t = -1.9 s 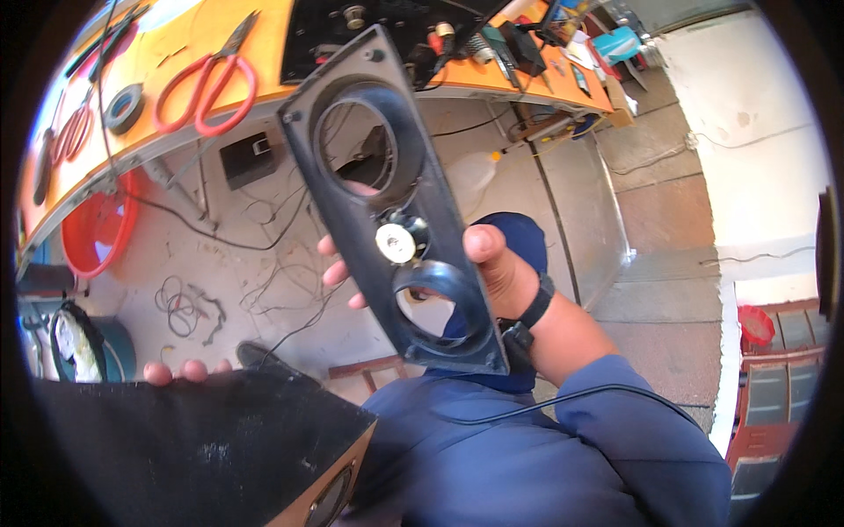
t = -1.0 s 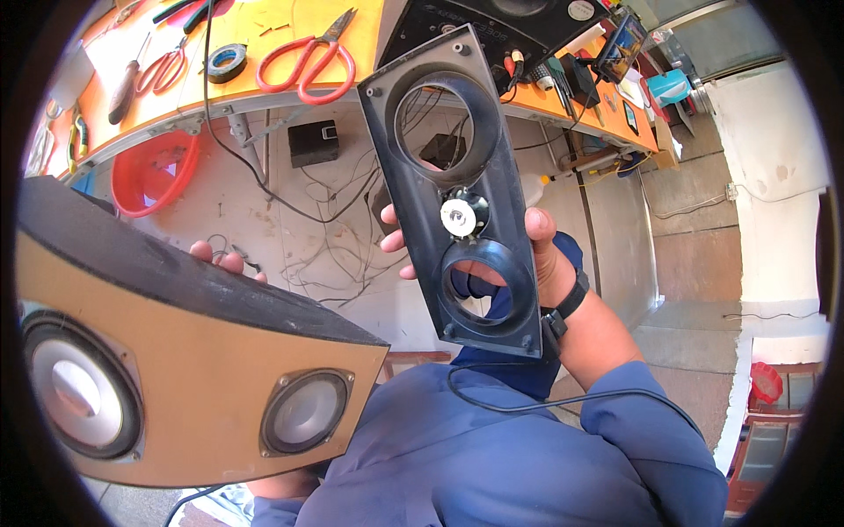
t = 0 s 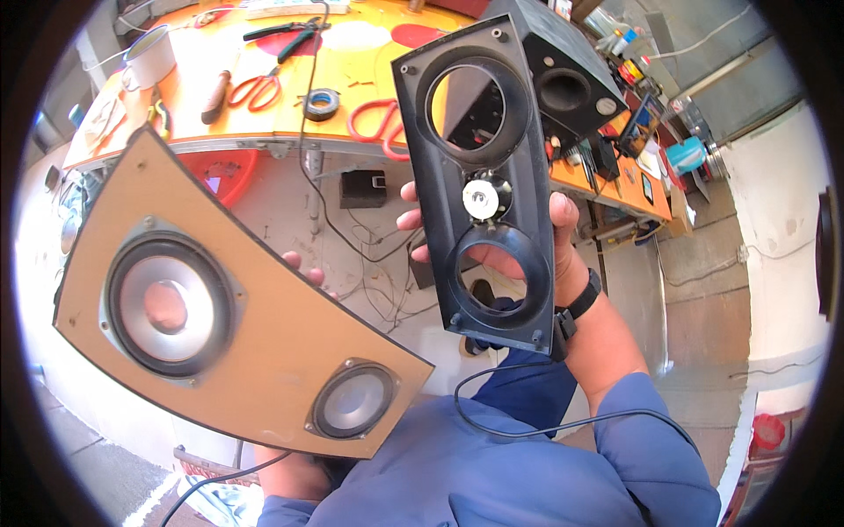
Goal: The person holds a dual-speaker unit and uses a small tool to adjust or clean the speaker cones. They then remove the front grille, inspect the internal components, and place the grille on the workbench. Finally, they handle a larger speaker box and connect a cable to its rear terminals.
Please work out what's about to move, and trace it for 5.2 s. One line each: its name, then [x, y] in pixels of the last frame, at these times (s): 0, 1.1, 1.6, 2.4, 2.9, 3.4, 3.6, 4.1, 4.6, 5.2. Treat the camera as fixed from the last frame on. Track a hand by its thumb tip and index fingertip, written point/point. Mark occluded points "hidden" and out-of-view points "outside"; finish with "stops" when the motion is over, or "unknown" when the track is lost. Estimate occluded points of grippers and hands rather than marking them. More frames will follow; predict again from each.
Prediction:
wooden dual-speaker cabinet: hidden hidden hidden hidden hidden [200, 302] [196, 294] [190, 282] [187, 278] [257, 399]
black speaker front grille with red rings: [480, 188] [378, 2] [378, 1] [291, 3] outside [372, 1] [373, 8] [362, 32] [365, 33] [384, 47]
right hand: [575, 197]/[425, 161] outside unknown

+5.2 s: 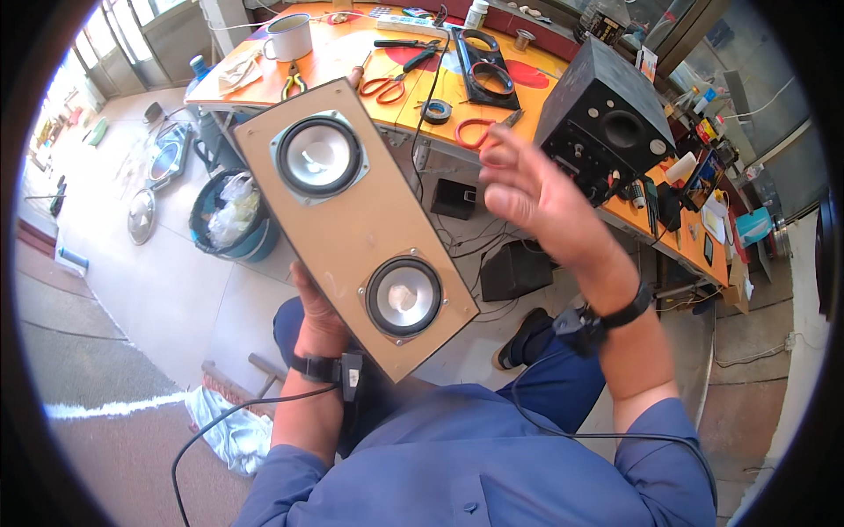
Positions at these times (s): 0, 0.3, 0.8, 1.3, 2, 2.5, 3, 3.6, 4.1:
wooden dual-speaker cabinet: [359, 227] [458, 319] [430, 291] [396, 295] [404, 318] [400, 325] [400, 326] [410, 315] [438, 229]
left hand: [288, 269]/[347, 234] [373, 343]/[430, 293] unknown
right hand: [492, 185]/[494, 130] [553, 378]/[518, 293] [489, 346]/[479, 283] [438, 362]/[444, 288] [411, 278]/[410, 212] [405, 273]/[401, 220] [408, 272]/[403, 221] [409, 279]/[411, 203] [568, 417]/[512, 287]

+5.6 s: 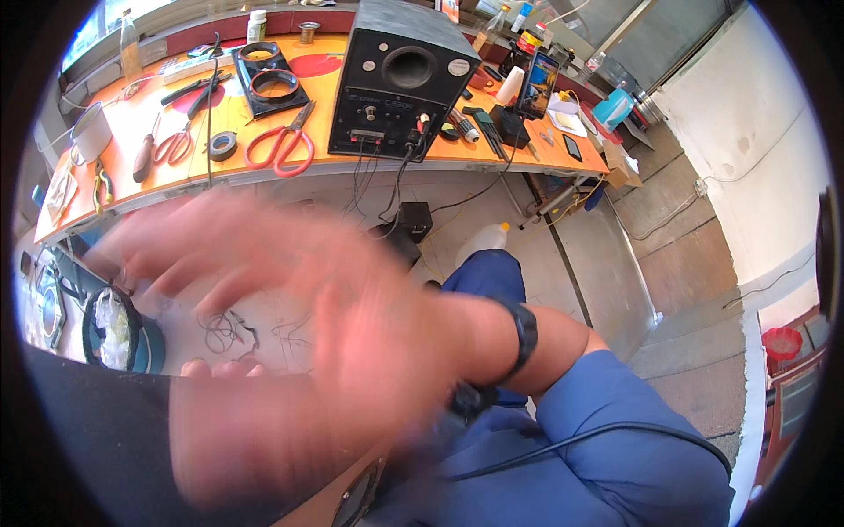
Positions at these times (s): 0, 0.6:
wooden dual-speaker cabinet: [171, 448] [187, 435]
left hand: [161, 411]/[194, 350] [152, 408]/[168, 355]
right hand: [233, 297]/[176, 256] [368, 105]/[356, 121]

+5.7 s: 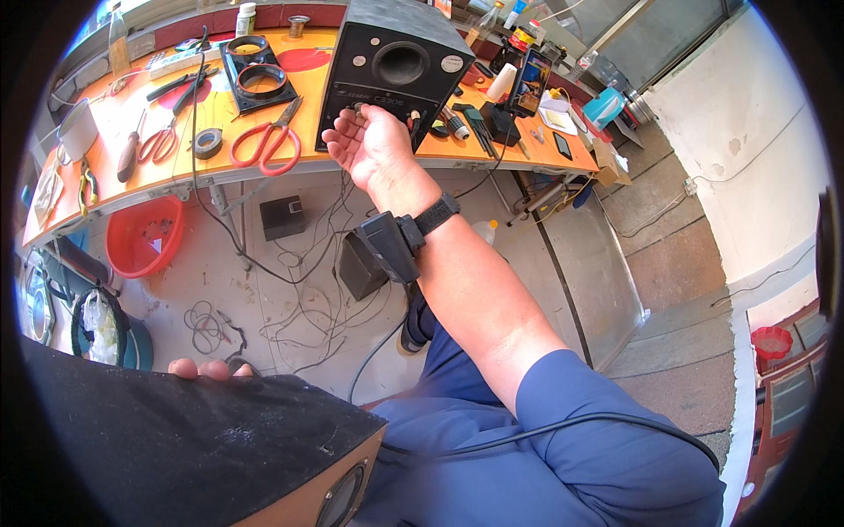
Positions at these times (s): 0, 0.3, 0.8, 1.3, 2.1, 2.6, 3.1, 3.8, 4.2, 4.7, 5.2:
wooden dual-speaker cabinet: hidden hidden hidden hidden hidden [255, 202] [252, 196] [243, 145] [236, 120] [233, 107] [239, 100]
right hand: [364, 105]/[347, 112] [363, 106]/[348, 114] [364, 107]/[345, 112] [446, 117]/[421, 134] [527, 61]/[552, 70] [515, 53]/[541, 61] [514, 46]/[535, 54] outside outside outside outside

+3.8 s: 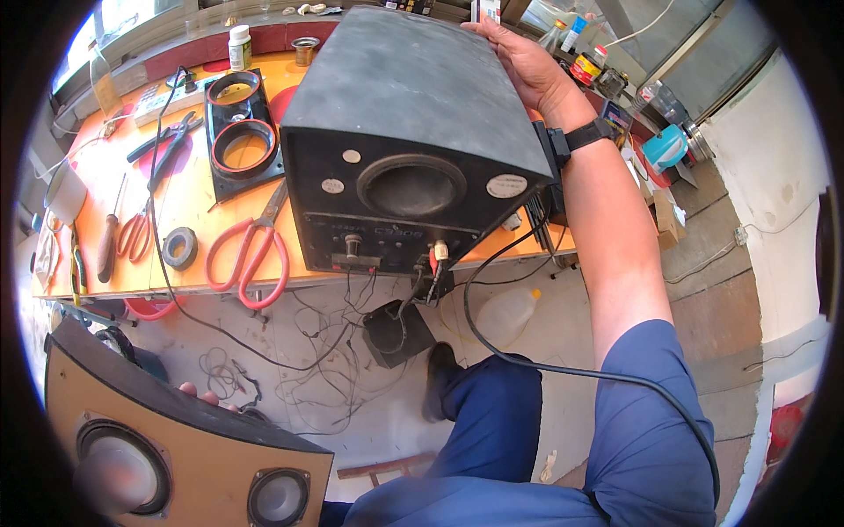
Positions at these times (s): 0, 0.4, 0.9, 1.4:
wooden dual-speaker cabinet: [185, 451] [162, 398] [152, 370] [152, 362]
left hand: [143, 419]/[177, 377] [131, 370]/[167, 326] [122, 349]/[159, 304] [115, 348]/[154, 298]
right hand: [483, 19]/[454, 33] [450, 12]/[429, 25] [437, 12]/[415, 22] [437, 4]/[412, 11]

